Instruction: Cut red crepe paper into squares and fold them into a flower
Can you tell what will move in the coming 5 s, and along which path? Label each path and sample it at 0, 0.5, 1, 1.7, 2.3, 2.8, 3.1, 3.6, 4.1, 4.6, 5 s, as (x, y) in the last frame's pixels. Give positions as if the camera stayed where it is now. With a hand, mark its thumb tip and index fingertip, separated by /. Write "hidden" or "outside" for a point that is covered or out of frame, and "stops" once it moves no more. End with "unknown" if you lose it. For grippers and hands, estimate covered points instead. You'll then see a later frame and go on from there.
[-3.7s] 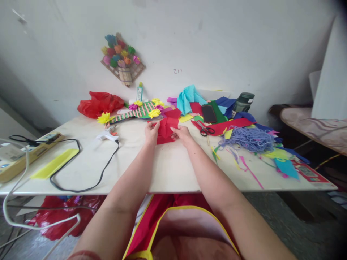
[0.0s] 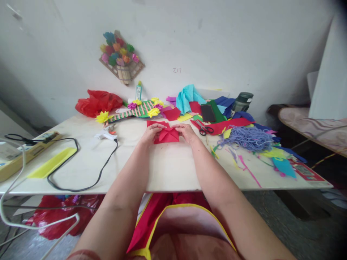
left hand: (163, 130)/(164, 128) (163, 129)/(164, 128) (166, 129)/(165, 123) (169, 132)/(167, 122) (169, 132)/(168, 125) (168, 132)/(168, 124) (169, 132)/(168, 124) (170, 134)/(170, 126) (169, 129)/(168, 131) stops
right hand: (176, 129)/(172, 127) (172, 130)/(172, 127) (171, 130)/(171, 125) (172, 124)/(175, 130) (173, 125)/(177, 131) (171, 127)/(177, 132) (171, 127)/(176, 132) (170, 128)/(176, 132) (170, 130)/(174, 133) (170, 131)/(174, 134) (171, 127)/(177, 132)

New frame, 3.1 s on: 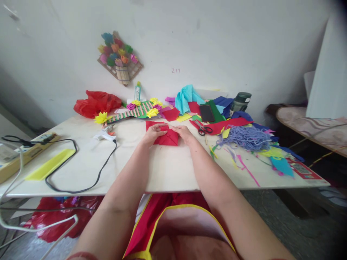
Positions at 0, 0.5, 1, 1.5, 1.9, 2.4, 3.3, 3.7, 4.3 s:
left hand: (168, 133)/(167, 125) (169, 134)/(168, 126) (168, 129)/(167, 131) (170, 130)/(166, 132) (169, 128)/(164, 132) (166, 128)/(166, 120) (168, 131)/(169, 125) stops
right hand: (170, 127)/(175, 132) (169, 129)/(175, 132) (169, 130)/(173, 133) (169, 131)/(173, 134) (170, 128)/(176, 133) (171, 126)/(175, 131) (172, 124)/(174, 128) (171, 128)/(172, 129) (168, 134)/(171, 134)

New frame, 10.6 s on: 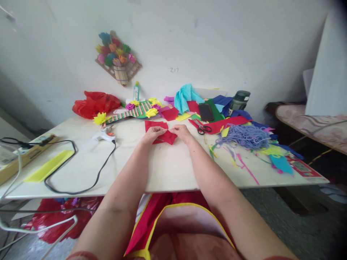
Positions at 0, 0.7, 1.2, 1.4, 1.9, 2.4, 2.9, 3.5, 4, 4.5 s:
folded red crepe paper square: (168, 136) (168, 135) (168, 135) (168, 136) (168, 137) (166, 134) (166, 134) (165, 128) (167, 132) (168, 129)
right hand: (169, 130)/(173, 133) (170, 129)/(172, 132) (169, 128)/(172, 131) (168, 129)/(170, 131) (167, 130)/(171, 134) (166, 131)/(169, 134) (166, 130)/(168, 132) (167, 127)/(167, 127) (170, 126)/(173, 130) (168, 126)/(170, 127)

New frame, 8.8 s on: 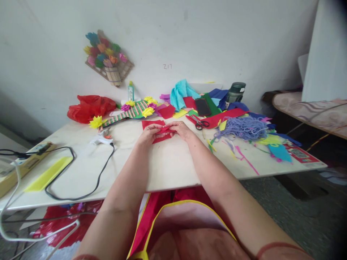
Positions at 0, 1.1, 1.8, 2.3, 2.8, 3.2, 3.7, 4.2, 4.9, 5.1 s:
right hand: (168, 129)/(165, 127) (165, 128)/(165, 126) (168, 122)/(170, 128) (167, 126)/(173, 129) (165, 128)/(169, 131) (166, 127)/(170, 130) (165, 128)/(169, 131) (167, 123)/(169, 128) stops

